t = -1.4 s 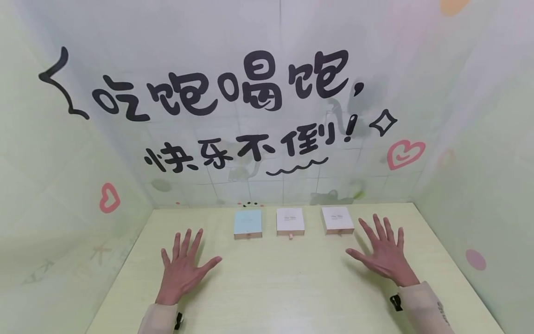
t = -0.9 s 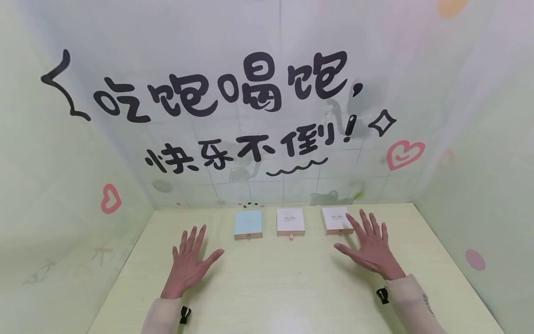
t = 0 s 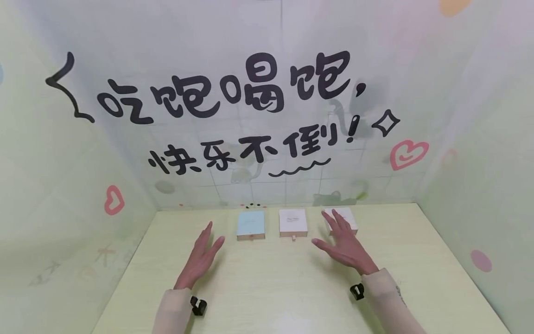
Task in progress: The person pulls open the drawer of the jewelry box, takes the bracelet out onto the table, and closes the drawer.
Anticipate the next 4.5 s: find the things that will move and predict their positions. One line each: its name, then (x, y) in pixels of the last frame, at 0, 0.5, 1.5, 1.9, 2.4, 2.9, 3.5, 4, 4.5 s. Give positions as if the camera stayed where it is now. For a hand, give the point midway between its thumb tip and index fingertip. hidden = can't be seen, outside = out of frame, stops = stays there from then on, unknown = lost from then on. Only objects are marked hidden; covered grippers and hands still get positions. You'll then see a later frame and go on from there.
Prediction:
left hand: (209, 228) (212, 223) (228, 212) (232, 211) (234, 210) (234, 213) (234, 213) (230, 219) (225, 229)
right hand: (311, 226) (298, 223) (266, 227) (258, 228) (255, 227) stops

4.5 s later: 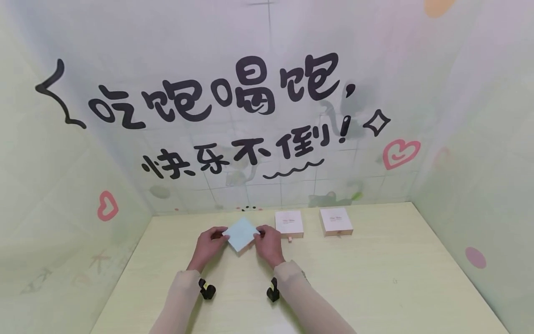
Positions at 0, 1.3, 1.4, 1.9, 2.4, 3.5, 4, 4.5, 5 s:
light blue jewelry box: (241, 236) (237, 252) (238, 252) (237, 255) (237, 258) (239, 257) stops
left hand: (220, 232) (219, 256) (219, 257) (219, 261) (219, 263) (239, 255) stops
right hand: (249, 232) (244, 238) (243, 238) (242, 241) (242, 243) (244, 252) (245, 257) (246, 260) (252, 259)

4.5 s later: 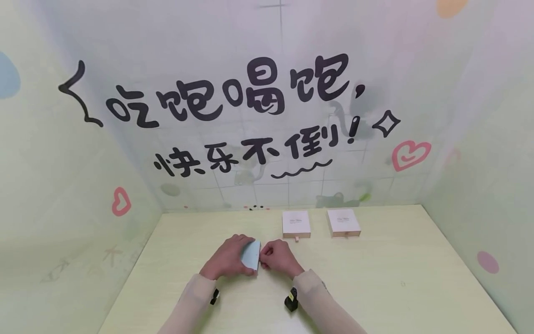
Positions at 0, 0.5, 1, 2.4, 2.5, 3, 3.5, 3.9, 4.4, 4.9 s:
right hand: (253, 258) (259, 258) (265, 258) (280, 257) (279, 256) (271, 247) (257, 254) stops

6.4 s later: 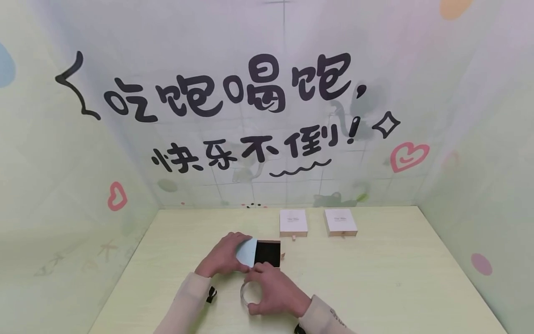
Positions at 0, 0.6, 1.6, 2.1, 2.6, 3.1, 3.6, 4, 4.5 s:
bangle bracelet: (253, 295) (254, 308) stops
right hand: (240, 294) (241, 309) (251, 275) (265, 250) (275, 244) (275, 256) (275, 257) (270, 257) (262, 256)

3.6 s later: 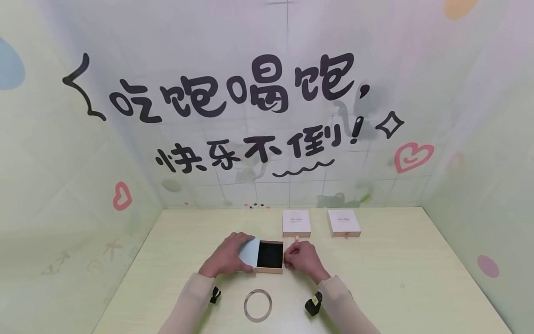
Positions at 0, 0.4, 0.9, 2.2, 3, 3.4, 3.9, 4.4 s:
left hand: (248, 254) (248, 254) (248, 254) (247, 254) (227, 246) stops
right hand: (278, 257) (273, 257) (265, 256) (252, 256) (248, 245) (245, 248) (246, 249) (250, 252)

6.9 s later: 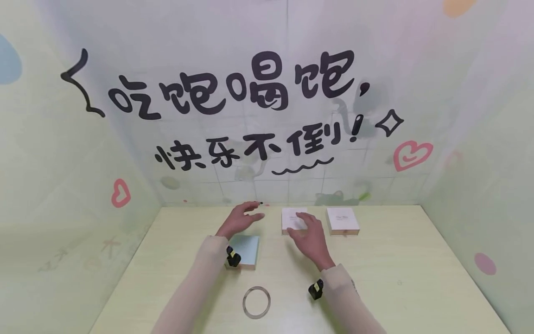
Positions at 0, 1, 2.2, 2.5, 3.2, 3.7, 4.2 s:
pale pink jewelry box: (295, 220) (296, 220) (294, 225) (294, 230) (290, 241) (288, 247) (288, 248)
left hand: (254, 208) (279, 210) (276, 222) (276, 229) (275, 245) (273, 252) (281, 244)
right hand: (285, 221) (299, 226) (302, 225) (302, 225) (294, 230) (290, 234) (295, 229)

